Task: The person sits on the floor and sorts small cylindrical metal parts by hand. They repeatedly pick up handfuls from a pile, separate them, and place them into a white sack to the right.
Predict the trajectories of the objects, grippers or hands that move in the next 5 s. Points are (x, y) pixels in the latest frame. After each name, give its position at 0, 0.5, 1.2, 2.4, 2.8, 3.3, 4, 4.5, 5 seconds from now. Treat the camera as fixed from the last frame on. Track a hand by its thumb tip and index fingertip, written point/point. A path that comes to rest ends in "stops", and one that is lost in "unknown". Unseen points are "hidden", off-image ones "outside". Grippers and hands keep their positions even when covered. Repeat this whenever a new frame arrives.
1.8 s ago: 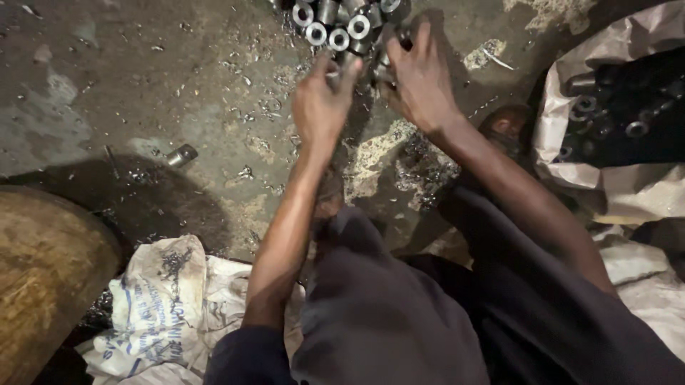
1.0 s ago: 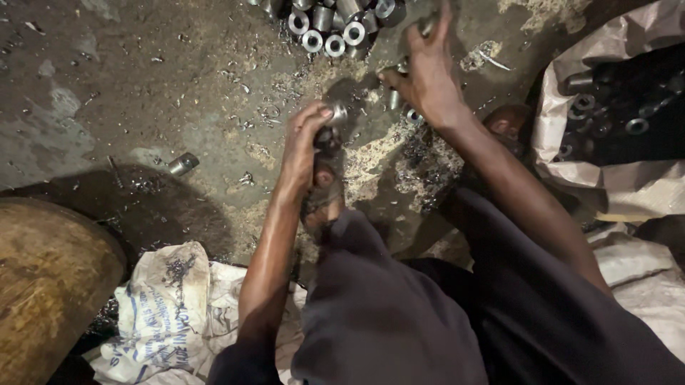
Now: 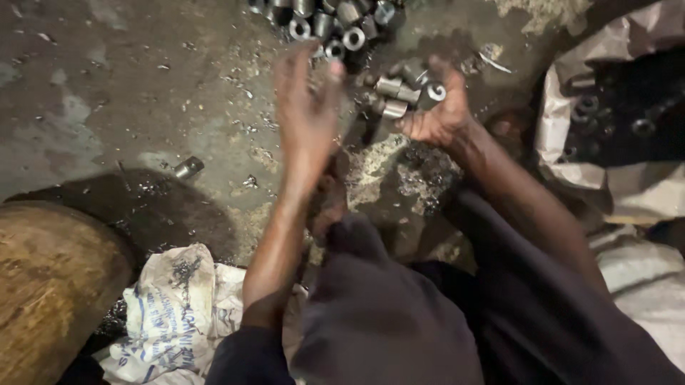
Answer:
handful of steel bushings: (414, 105) (414, 105) (410, 103) (415, 102) (436, 116) hidden hidden hidden hidden
handful of steel bushings: hidden (274, 19) (281, 32) (360, 115) (433, 124) hidden hidden hidden hidden
handful of steel bushings: hidden hidden hidden hidden hidden (289, 35) (293, 24) (289, 29) (339, 94)
handful of steel bushings: hidden hidden hidden hidden hidden hidden outside outside (411, 76)
left hand: (336, 70)/(312, 43) (290, 29)/(245, 4) (311, 31)/outside (379, 114)/(367, 110) (360, 68)/(361, 67) (311, 30)/(266, 11) (318, 18)/outside (304, 37)/(275, 0) (361, 102)/(342, 66)
right hand: (435, 60)/(402, 80) (631, 102)/(634, 85) (408, 120)/(419, 78) (459, 68)/(411, 70) (471, 71)/(419, 95) (590, 102)/(594, 87) outside outside (458, 34)/(397, 44)

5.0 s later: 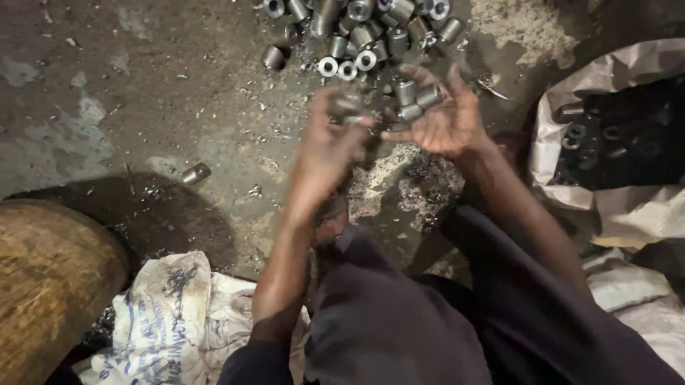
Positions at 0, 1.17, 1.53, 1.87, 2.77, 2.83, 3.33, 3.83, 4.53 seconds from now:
handful of steel bushings: hidden (279, 83) (314, 36) (314, 34) (414, 124) (421, 121) hidden hidden hidden
handful of steel bushings: hidden hidden (429, 59) (430, 65) (438, 121) (446, 125) hidden hidden hidden
handful of steel bushings: hidden hidden hidden hidden hidden hidden (282, 44) (297, 76) (318, 108)
left hand: (370, 119)/(353, 85) (268, 53)/(282, 58) (338, 17)/(304, 2) (329, 10)/outside (396, 101)/(379, 76) (361, 79)/(336, 59) (297, 44)/(268, 13) (304, 62)/(300, 65) (294, 96)/(316, 95)
right hand: (460, 63)/(404, 68) (403, 44)/(418, 3) (413, 79)/(418, 51) (439, 100)/(412, 78) (461, 79)/(425, 99) (468, 85)/(433, 102) (614, 123)/(613, 109) unknown

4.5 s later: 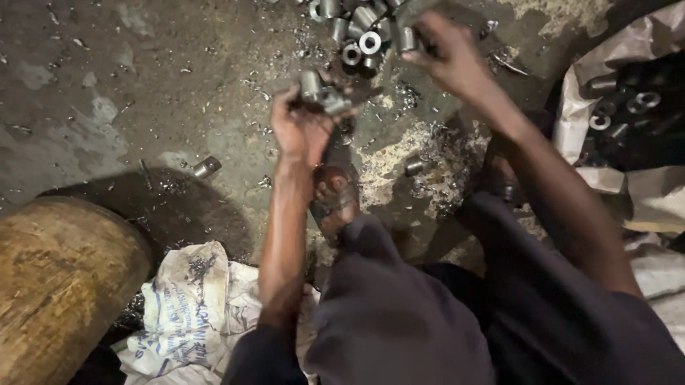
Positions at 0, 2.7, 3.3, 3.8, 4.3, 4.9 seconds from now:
handful of steel bushings: hidden outside (446, 31) (437, 64) (544, 92) hidden
handful of steel bushings: hidden outside (355, 68) (425, 77) hidden hidden
left hand: (298, 83)/(321, 80) outside (361, 41)/(363, 34) (437, 48)/(401, 17) outside outside
right hand: (412, 60)/(406, 36) outside outside (445, 19)/(424, 26) (611, 61)/(559, 55) outside

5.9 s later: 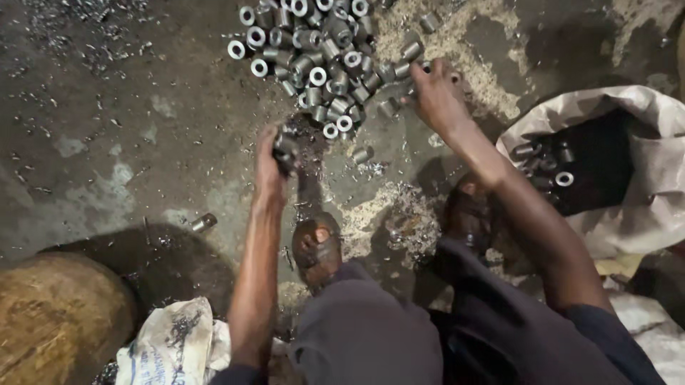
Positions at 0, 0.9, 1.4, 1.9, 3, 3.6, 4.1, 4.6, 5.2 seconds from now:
handful of steel bushings: (286, 148) (398, 144) hidden hidden hidden hidden hidden hidden hidden
handful of steel bushings: (430, 75) (419, 152) (564, 183) hidden hidden hidden hidden hidden hidden
handful of steel bushings: hidden hidden (364, 166) (348, 149) (318, 127) (321, 135) (392, 166) (554, 180) hidden
handful of steel bushings: hidden hidden hidden (405, 74) (418, 121) (408, 143) (407, 163) (561, 178) hidden
handful of steel bushings: hidden hidden hidden hidden hidden hidden hidden (355, 148) (326, 149)
left hand: (274, 125)/(288, 130) (406, 144)/(372, 111) (371, 163)/(335, 132) (361, 139)/(343, 118) (337, 124)/(312, 113) (334, 132)/(322, 139) (395, 176)/(372, 159) (366, 158)/(344, 142) (326, 137)/(333, 131)
right hand: (405, 99)/(415, 71) (431, 118)/(406, 125) (577, 177)/(577, 169) (392, 89)/(400, 39) (409, 134)/(418, 113) (395, 163)/(409, 144) (416, 141)/(394, 149) (569, 170)/(550, 146) (414, 122)/(428, 89)

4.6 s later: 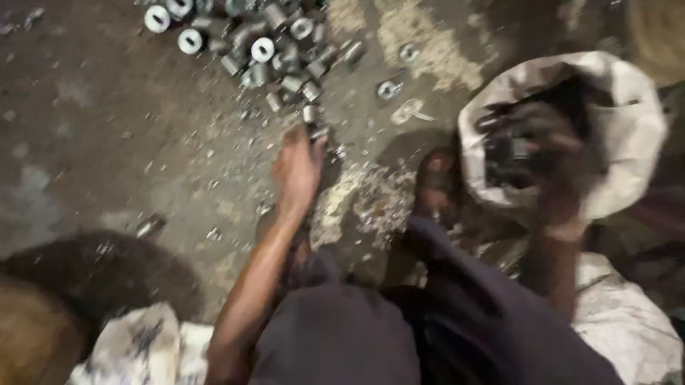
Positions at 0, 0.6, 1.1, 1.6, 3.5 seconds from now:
handful of steel bushings: (314, 126) (280, 129) (305, 120) (344, 123) hidden
handful of steel bushings: hidden (389, 77) (382, 47) (372, 119) hidden
left hand: (326, 137)/(301, 120) (278, 116)/(287, 109) (317, 109)/(298, 108) (382, 101)/(352, 74) (134, 12)/(157, 37)
right hand: (527, 137)/(509, 114) (374, 94)/(386, 58) (365, 61)/(379, 37) (384, 92)/(342, 109) (326, 88)/(320, 56)

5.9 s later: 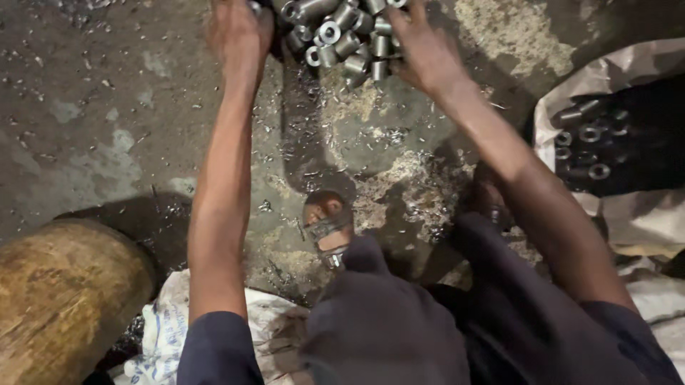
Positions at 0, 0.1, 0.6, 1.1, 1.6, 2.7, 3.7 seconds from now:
handful of steel bushings: hidden (253, 11) (258, 70) (338, 143) (402, 131) hidden hidden
handful of steel bushings: (394, 43) (395, 41) (397, 62) (429, 75) (426, 124) hidden hidden
handful of steel bushings: hidden hidden hidden hidden hidden (305, 122) (336, 144)
handful of steel bushings: hidden hidden hidden hidden hidden (367, 77) (413, 98)
right hand: (411, 67)/(392, 11) (418, 62)/(394, 18) (427, 82)/(392, 65) (421, 118)/(419, 82) (440, 86)/(403, 106) (387, 81)/(375, 52) (402, 112)/(400, 94)

